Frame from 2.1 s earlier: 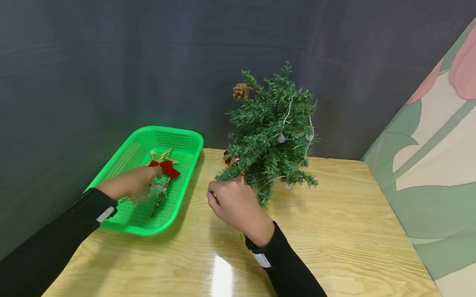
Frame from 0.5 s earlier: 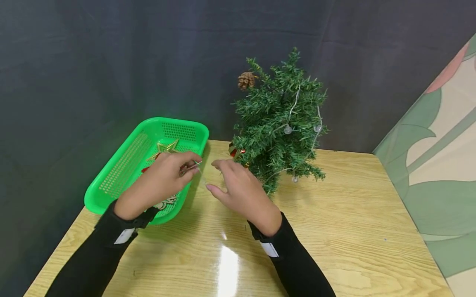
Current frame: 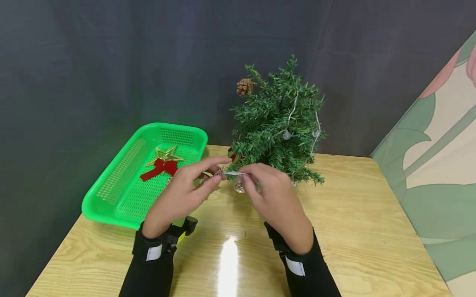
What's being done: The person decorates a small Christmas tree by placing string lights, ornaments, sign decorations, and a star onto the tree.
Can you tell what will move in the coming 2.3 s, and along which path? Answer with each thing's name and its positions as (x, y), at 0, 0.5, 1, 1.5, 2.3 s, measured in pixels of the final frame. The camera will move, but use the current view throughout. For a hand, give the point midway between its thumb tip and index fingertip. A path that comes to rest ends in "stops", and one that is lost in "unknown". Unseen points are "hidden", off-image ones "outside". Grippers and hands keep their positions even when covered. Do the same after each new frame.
pink glitter snowflake ornament: (218, 173) (243, 182) (252, 191) (268, 188) (281, 152)
left hand: (233, 171) (262, 187) (267, 171) (281, 158) (283, 114)
right hand: (243, 176) (260, 174) (281, 167) (298, 153) (300, 108)

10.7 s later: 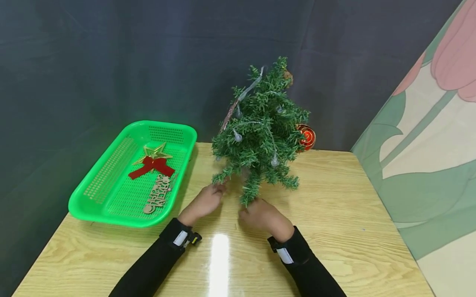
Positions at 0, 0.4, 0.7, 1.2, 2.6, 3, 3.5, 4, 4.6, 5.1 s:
red velvet bow: (153, 163) (153, 163) (153, 163) (161, 165) (188, 161) (210, 161) (227, 147) (247, 141) (244, 144) (244, 144)
left hand: (231, 185) (208, 214) (175, 171) (161, 158) (184, 161) (202, 162) (221, 149) (241, 142) (239, 146) (236, 146)

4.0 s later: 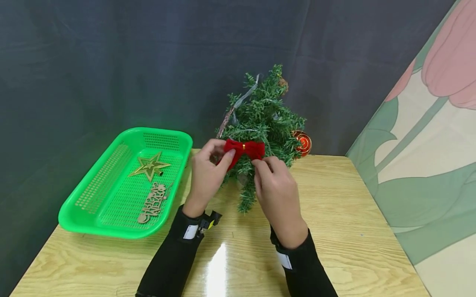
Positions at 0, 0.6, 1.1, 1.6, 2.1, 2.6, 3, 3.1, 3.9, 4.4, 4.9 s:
wooden Merry Christmas sign: (153, 203) (153, 203) (153, 203) (153, 203) (153, 203) (153, 203) (153, 203) (153, 203) (153, 203) (153, 219) (143, 219)
left hand: (238, 149) (235, 153) (232, 153) (234, 153) (224, 154) (231, 188) (185, 186) (169, 181) (173, 196) (168, 197) (154, 198)
right hand: (261, 164) (258, 159) (258, 161) (260, 171) (266, 193) (310, 186) (296, 192) (284, 197) (177, 193) (167, 194) (165, 196)

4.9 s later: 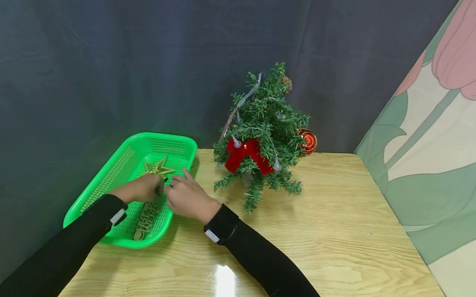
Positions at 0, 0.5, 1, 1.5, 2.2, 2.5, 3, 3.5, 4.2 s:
wooden Merry Christmas sign: (147, 217) (151, 187) (155, 178) hidden (206, 185) (212, 188) (233, 171) (238, 176) (264, 197)
left hand: (162, 197) (163, 171) (162, 168) (189, 178) (238, 178) (240, 179) (235, 176) (241, 177) (272, 186)
right hand: (172, 195) (170, 177) (184, 178) (218, 176) (239, 188) (235, 187) (255, 174) (271, 177) (273, 160)

